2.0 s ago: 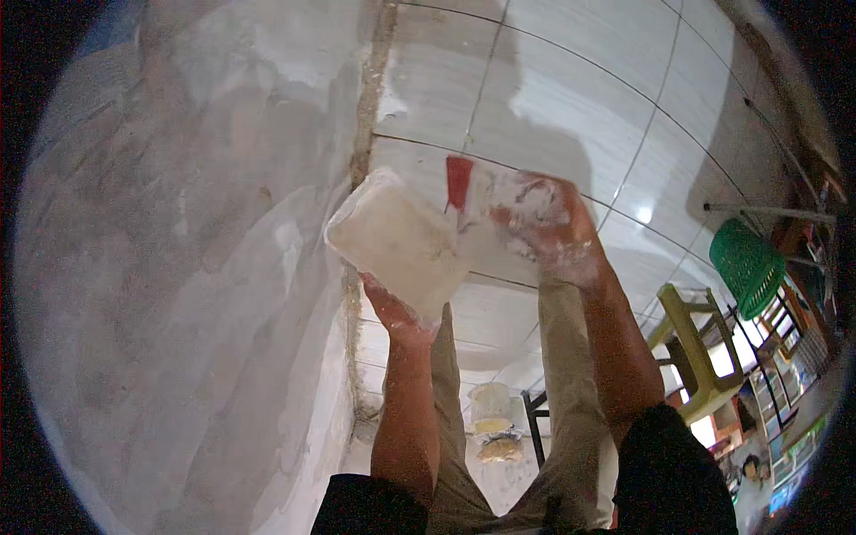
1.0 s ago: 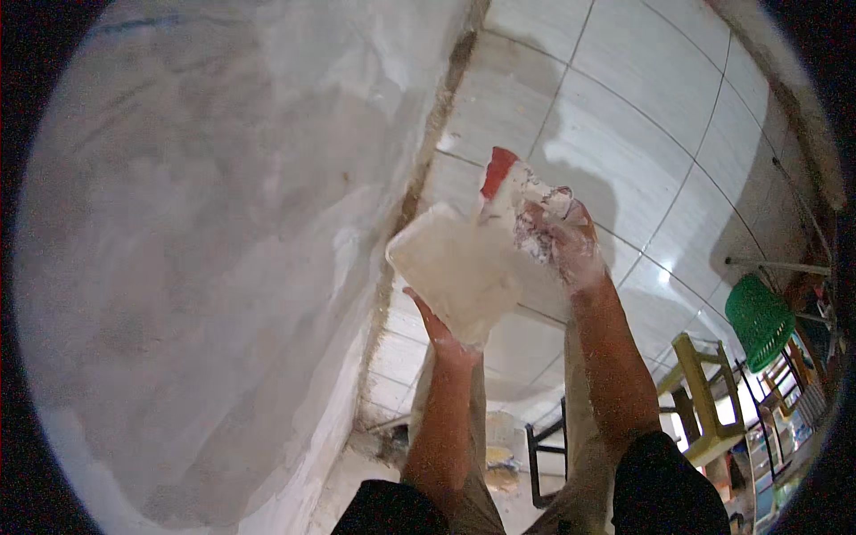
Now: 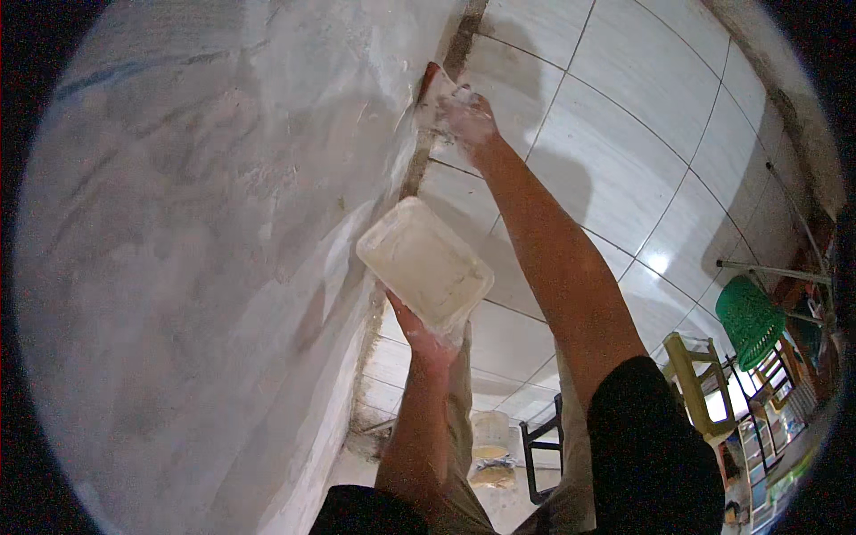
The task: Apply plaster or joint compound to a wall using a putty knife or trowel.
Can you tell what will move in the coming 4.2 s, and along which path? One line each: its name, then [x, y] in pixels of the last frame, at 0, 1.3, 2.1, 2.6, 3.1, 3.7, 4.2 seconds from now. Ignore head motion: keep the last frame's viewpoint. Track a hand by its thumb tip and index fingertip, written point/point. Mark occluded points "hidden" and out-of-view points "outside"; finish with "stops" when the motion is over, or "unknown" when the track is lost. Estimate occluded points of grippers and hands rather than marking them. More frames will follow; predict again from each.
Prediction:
rectangular plastic plaster tub: [424, 266] [387, 306] [374, 323] [397, 330] [379, 341] [364, 378] [371, 382]
red plaster-covered putty scraper: [439, 99] [411, 133] [370, 174] [443, 127] [375, 128] [290, 179] [419, 109]
left hand: [389, 291]/[409, 256] [352, 317]/[390, 287] [335, 338]/[380, 305] [363, 346]/[405, 299] [348, 363]/[389, 314] [329, 394]/[369, 349] [335, 403]/[374, 354]
right hand: [448, 101]/[448, 91] [419, 133]/[420, 126] [378, 197]/[380, 177] [454, 133]/[451, 125] [396, 164]/[389, 146] [337, 233]/[311, 179] [406, 149]/[398, 129]

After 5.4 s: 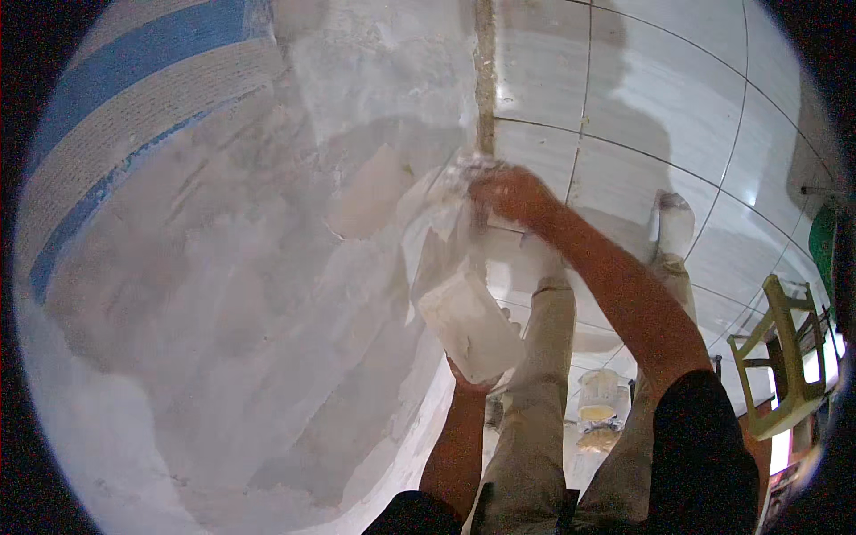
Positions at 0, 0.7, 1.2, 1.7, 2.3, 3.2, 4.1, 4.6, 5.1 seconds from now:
rectangular plastic plaster tub: [469, 324] [470, 317] [501, 286] [497, 293] [503, 285] [525, 283] [492, 288] [488, 295] [486, 283]
red plaster-covered putty scraper: [461, 178] [383, 188] [505, 135] [457, 196] [481, 140] [493, 154] [484, 131] [469, 232] [471, 151]
left hand: [448, 337]/[485, 308] [452, 324]/[486, 291] [484, 294]/[506, 269] [484, 303]/[503, 274] [499, 294]/[512, 268] [510, 300]/[526, 266] [472, 306]/[495, 265] [478, 310]/[502, 273] [469, 308]/[495, 261]
right hand: [478, 202]/[458, 189] [429, 220]/[403, 212] [509, 142]/[501, 135] [478, 196]/[474, 183] [497, 145]/[493, 126] [497, 165]/[496, 148] [496, 133]/[491, 130] [482, 245]/[481, 228] [487, 148]/[479, 132]

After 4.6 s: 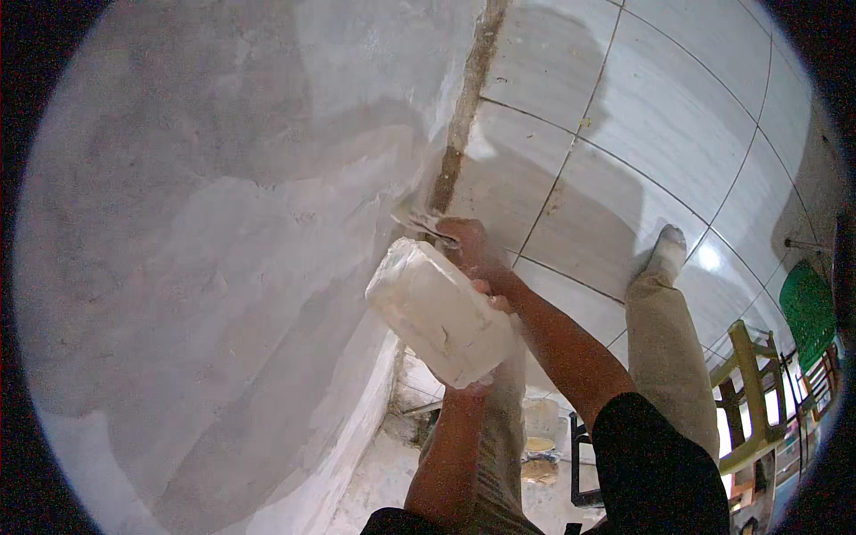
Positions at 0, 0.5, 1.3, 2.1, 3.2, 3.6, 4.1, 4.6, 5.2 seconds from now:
rectangular plastic plaster tub: [439, 313] [440, 299] [501, 248] [441, 333] [441, 322] [437, 323] [388, 335] [424, 313] [415, 309]
red plaster-covered putty scraper: [423, 225] [445, 121] [503, 43] [488, 85] [362, 63] [367, 85] [266, 70] outside [489, 81]
left hand: [422, 332]/[461, 286] [411, 330]/[455, 269] [468, 273]/[530, 229] [392, 363]/[438, 304] [391, 344]/[444, 302] [377, 340]/[434, 291] [344, 356]/[389, 324] [363, 337]/[429, 288] [358, 323]/[417, 283]
right hand: [437, 244]/[439, 222] [468, 120]/[462, 100] [512, 40]/[505, 30] [501, 98]/[496, 84] [359, 113]/[368, 89] [396, 147]/[415, 108] [258, 144]/[291, 101] [448, 3]/outside [525, 78]/[504, 78]

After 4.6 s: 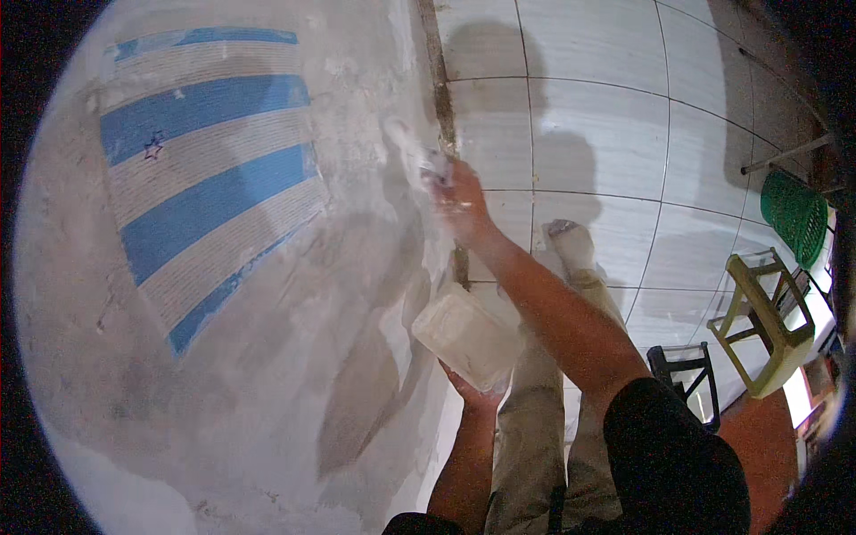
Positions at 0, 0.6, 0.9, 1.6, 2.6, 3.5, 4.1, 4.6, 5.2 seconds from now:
rectangular plastic plaster tub: [465, 337] [461, 337] [459, 336] [468, 333] [460, 357] [476, 364] [480, 370] [466, 378] [469, 376]
red plaster-covered putty scraper: [416, 155] [461, 190] [452, 191] [396, 155] [450, 277] [456, 242] [435, 310] [443, 257] [464, 276]
left hand: [438, 357]/[465, 324] [434, 352]/[458, 324] [429, 354]/[449, 328] [437, 351]/[462, 320] [442, 368]/[459, 344] [457, 378]/[477, 354] [459, 381]/[478, 357] [447, 388]/[467, 362] [452, 390]/[476, 362]
right hand: [421, 187]/[421, 178] [481, 178]/[469, 182] [462, 189]/[459, 181] [405, 158]/[406, 149] [464, 292]/[455, 277] [471, 244]/[464, 242] [452, 305]/[440, 299] [452, 270]/[454, 261] [484, 267]/[476, 262]

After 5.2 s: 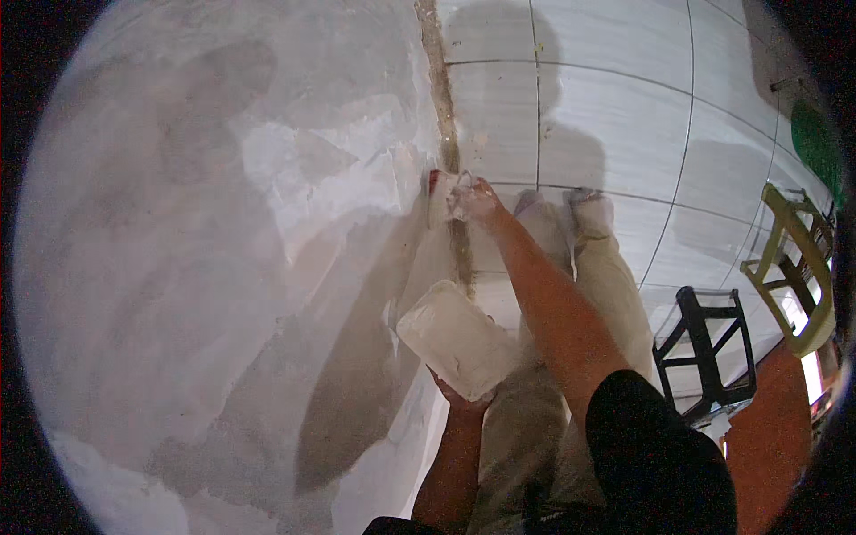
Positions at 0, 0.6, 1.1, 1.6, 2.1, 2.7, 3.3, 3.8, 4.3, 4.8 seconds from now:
rectangular plastic plaster tub: [459, 340] [467, 337] [454, 338] [458, 341] [436, 329] [466, 319] [536, 261] [587, 167] [602, 194] [577, 207]
red plaster-covered putty scraper: [445, 197] [409, 196] [341, 121] [417, 216] [408, 185] [455, 170] [615, 167] [659, 178] [617, 205] [628, 202]
left hand: [434, 363]/[469, 317] [434, 354]/[471, 320] [423, 370]/[459, 324] [422, 361]/[455, 321] [408, 350]/[442, 315] [423, 348]/[444, 316] [495, 264]/[524, 239] [552, 162]/[584, 148] [564, 192]/[591, 171] [543, 230]/[564, 191]
right hand: [473, 182]/[462, 176] [424, 212]/[420, 213] [380, 154]/[368, 126] [437, 236]/[418, 221] [422, 206]/[415, 194] [460, 157]/[453, 158] [629, 178]/[629, 151] [673, 188]/[672, 180] [629, 216]/[633, 200] [649, 200]/[638, 194]

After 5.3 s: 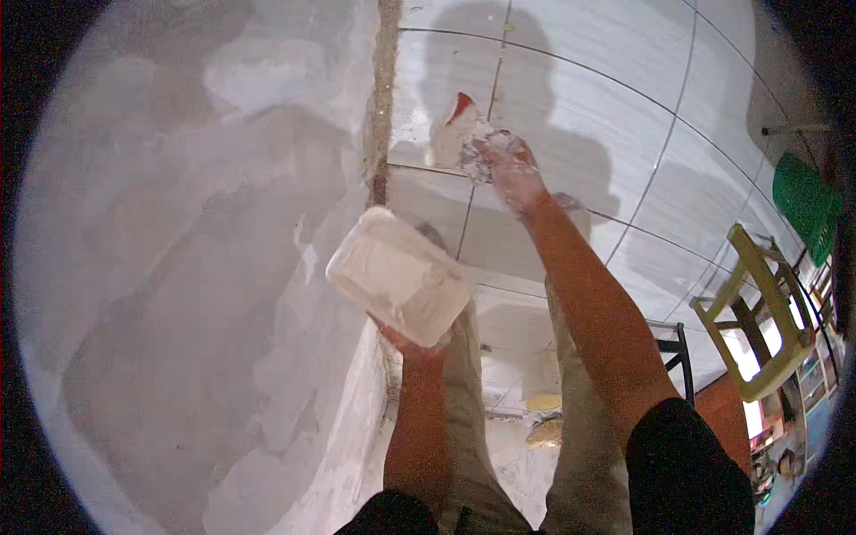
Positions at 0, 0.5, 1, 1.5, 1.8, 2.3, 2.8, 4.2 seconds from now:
rectangular plastic plaster tub: [400, 277] [365, 284] [375, 276] [378, 278] [383, 284] [388, 299] [382, 290] [380, 261]
red plaster-covered putty scraper: [463, 136] [370, 152] [397, 170] [381, 177] [393, 188] [380, 211] [390, 183] [390, 126]
left hand: [383, 305]/[385, 264] [373, 330]/[361, 290] [365, 310]/[374, 265] [363, 300]/[394, 258] [367, 301]/[396, 268] [375, 310]/[408, 279] [367, 303]/[403, 274] [358, 271]/[390, 247]
right hand: [476, 148]/[471, 141] [375, 175]/[377, 166] [399, 178]/[412, 163] [379, 204]/[383, 188] [392, 205]/[398, 189] [376, 224]/[379, 213] [407, 178]/[397, 178] [391, 134]/[396, 131]

